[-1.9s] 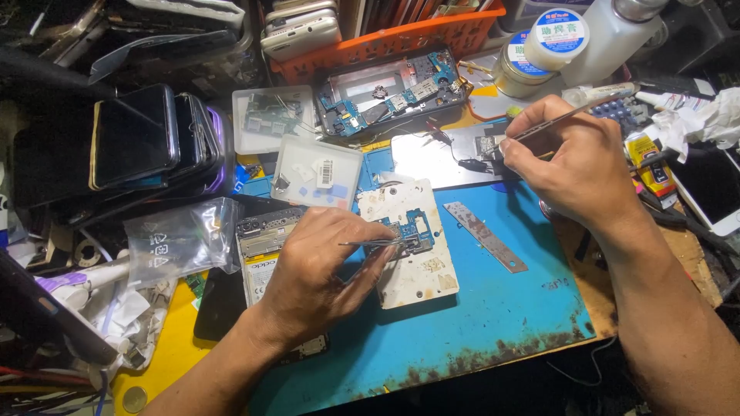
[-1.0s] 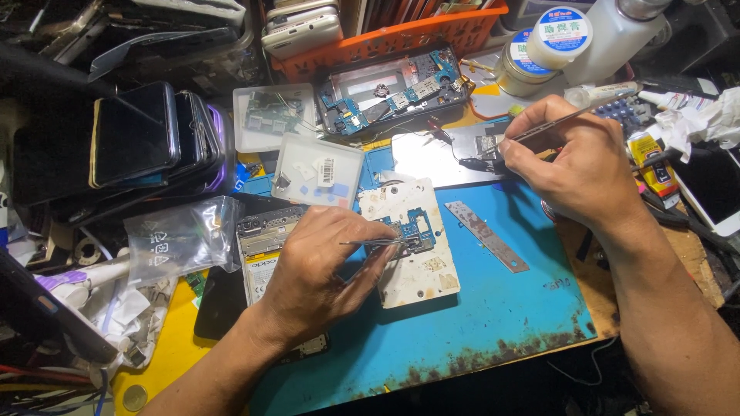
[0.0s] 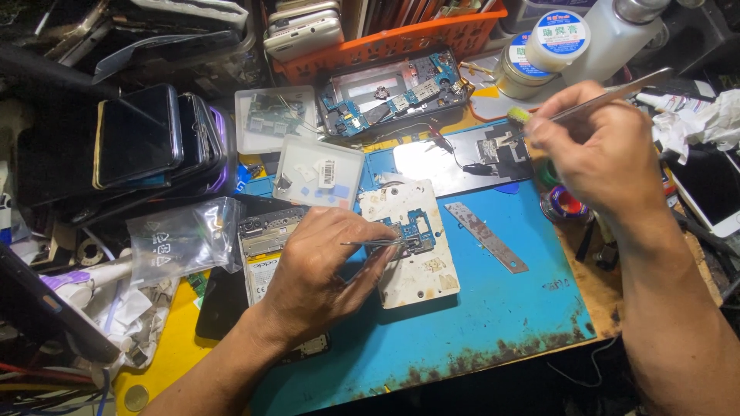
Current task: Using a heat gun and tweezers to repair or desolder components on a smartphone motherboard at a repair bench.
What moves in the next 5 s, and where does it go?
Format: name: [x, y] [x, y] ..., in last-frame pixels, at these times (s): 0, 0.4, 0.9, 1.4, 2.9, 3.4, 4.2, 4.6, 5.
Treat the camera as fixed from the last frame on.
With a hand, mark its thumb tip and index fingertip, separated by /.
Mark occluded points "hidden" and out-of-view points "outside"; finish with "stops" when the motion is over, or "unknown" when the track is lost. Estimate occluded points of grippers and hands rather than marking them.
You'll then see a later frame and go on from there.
slim metal tweezers: [373, 243] [377, 244] [374, 241] [374, 241] [363, 229] [367, 222] [374, 230] [374, 232] [383, 235]
long metal tweezers: [590, 105] [586, 120] [626, 152] [626, 152] [626, 152] [626, 152] hidden hidden hidden
black heat gun: hidden hidden hidden hidden hidden hidden outside [672, 41] [669, 86]
small dark flex cable: [443, 142] [443, 142] [443, 142] [435, 145] [385, 170] stops
left hand: [393, 252]/[392, 237] [393, 252]/[392, 237] [393, 251]/[392, 236] [394, 251]/[390, 238] [385, 240]/[388, 225] [383, 229]/[390, 216] [391, 241]/[389, 228] stops
right hand: [533, 120]/[539, 126] [579, 142]/[587, 135] [498, 181]/[504, 156] [460, 158]/[459, 158] unknown

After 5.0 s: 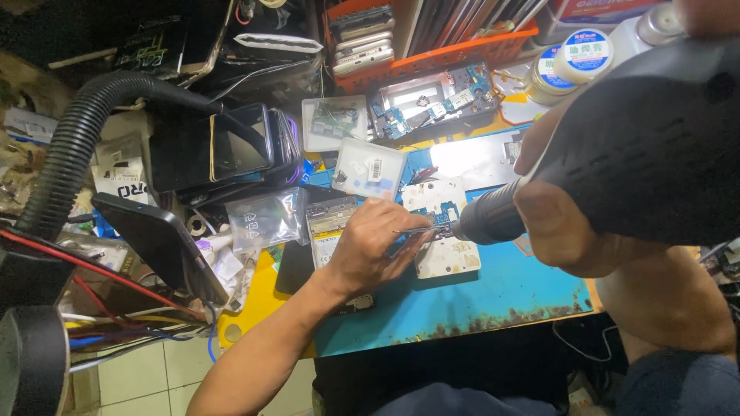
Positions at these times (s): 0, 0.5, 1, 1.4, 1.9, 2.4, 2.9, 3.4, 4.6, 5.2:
black heat gun: [630, 156] [608, 152] [605, 156] [598, 156] [594, 158] [593, 157] [594, 150] [589, 149] [582, 157] [583, 157]
right hand: [517, 179]/[534, 167] [522, 138]/[496, 195] [491, 183]/[520, 167] [488, 189]/[512, 170] [490, 190]/[515, 176] [489, 191]/[518, 178] [522, 144]/[502, 180] [489, 175]/[521, 172] [486, 185]/[516, 168] [488, 181]/[514, 132]

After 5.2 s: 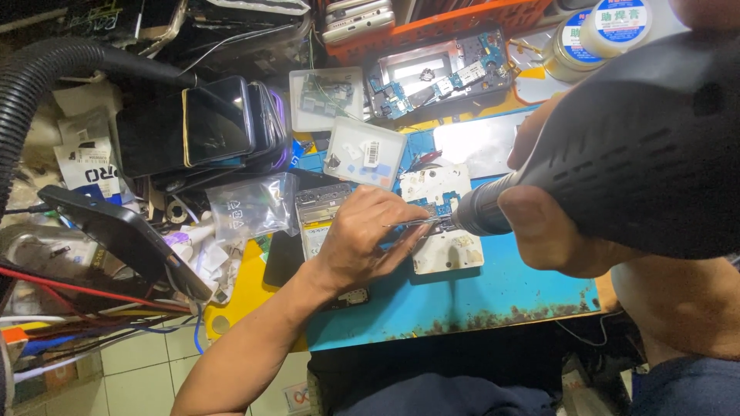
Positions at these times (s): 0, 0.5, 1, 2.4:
slim metal tweezers: [419, 222] [412, 224] [409, 223] [391, 182]
black heat gun: [627, 156] [629, 156] [622, 158] [716, 102]
left hand: [427, 229]/[426, 217] [427, 232]/[424, 220] [423, 231]/[422, 220] [415, 192]/[413, 178]
right hand: [505, 179]/[540, 120] [509, 185]/[539, 168] [503, 190]/[533, 167] [611, 107]/[580, 111]

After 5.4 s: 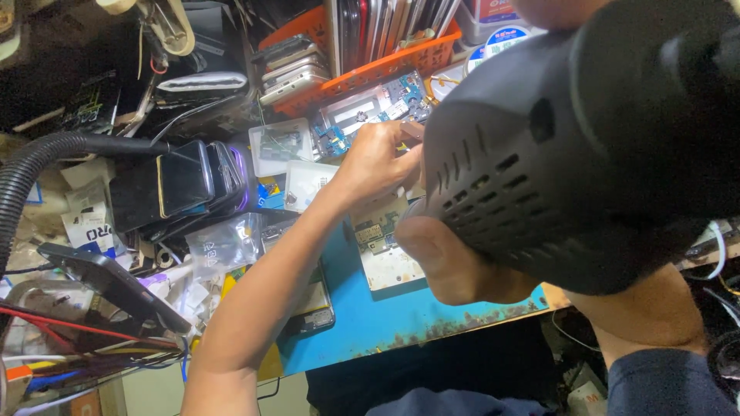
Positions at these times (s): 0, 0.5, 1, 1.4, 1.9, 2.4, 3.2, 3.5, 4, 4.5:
slim metal tweezers: [413, 134] [412, 136] [352, 214] [348, 242] stops
black heat gun: hidden hidden hidden [492, 157] [477, 167] [470, 171] [478, 170] [496, 166] [463, 173] [472, 173]
left hand: [434, 143]/[436, 138] [429, 146]/[431, 141] [361, 220]/[368, 214] [361, 249]/[364, 240] stops

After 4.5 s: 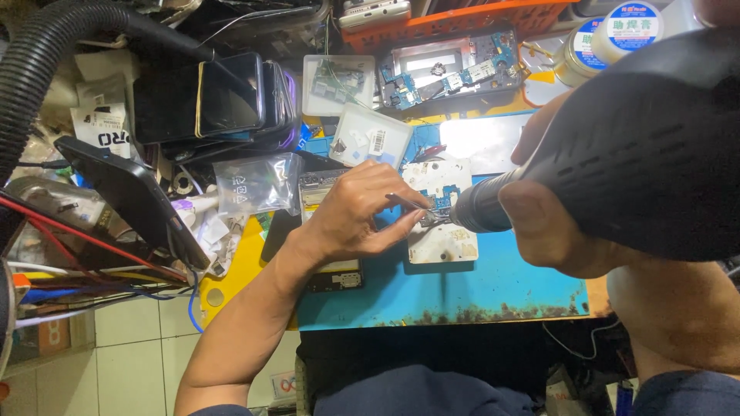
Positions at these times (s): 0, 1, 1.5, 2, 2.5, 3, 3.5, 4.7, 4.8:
slim metal tweezers: [414, 205] [412, 201] [417, 208] [416, 204] [411, 201] [416, 208] [415, 205] [391, 185] [388, 180]
black heat gun: [630, 156] [622, 155] [624, 159] [623, 159] [622, 159] [620, 160] [618, 163] [587, 136] [584, 136]
left hand: [422, 215]/[426, 206] [420, 210]/[423, 202] [424, 216]/[428, 206] [424, 214]/[426, 205] [419, 211]/[422, 201] [424, 217]/[427, 207] [421, 211]/[428, 204] [404, 196]/[402, 192] [401, 193]/[399, 188]
right hand: [508, 176]/[540, 162] [515, 163]/[539, 180] [538, 140]/[511, 200] [548, 132]/[511, 201] [517, 160]/[536, 183] [522, 151]/[495, 200] [508, 169]/[551, 135] [502, 144]/[473, 178] [476, 170]/[469, 187]

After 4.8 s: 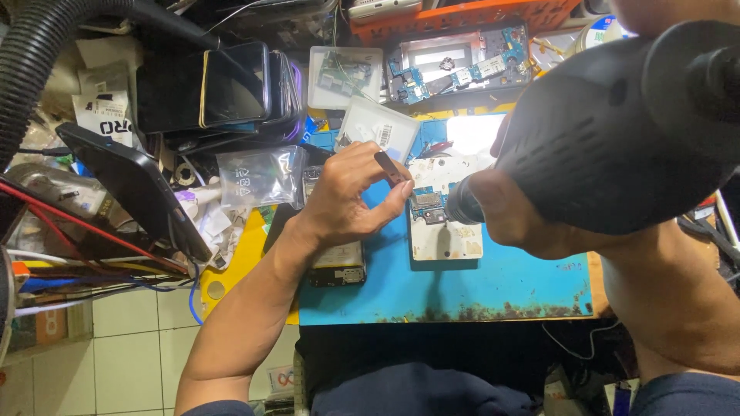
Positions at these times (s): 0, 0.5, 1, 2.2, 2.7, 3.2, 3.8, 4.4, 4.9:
black heat gun: [601, 133] [596, 138] [608, 124] [623, 125] [626, 123] [615, 123] stops
left hand: [409, 189]/[407, 183] [410, 186]/[402, 185] [411, 187]/[402, 186] [407, 177]/[388, 189] [404, 167]/[408, 169] [396, 164]/[402, 173] [389, 153]/[396, 158] stops
right hand: [487, 166]/[481, 183] [504, 151]/[474, 194] [501, 145]/[502, 165] [540, 116]/[505, 167] [484, 176]/[517, 147] [489, 155]/[523, 154] [492, 162]/[505, 167] [513, 144]/[489, 178] [532, 115]/[503, 158]

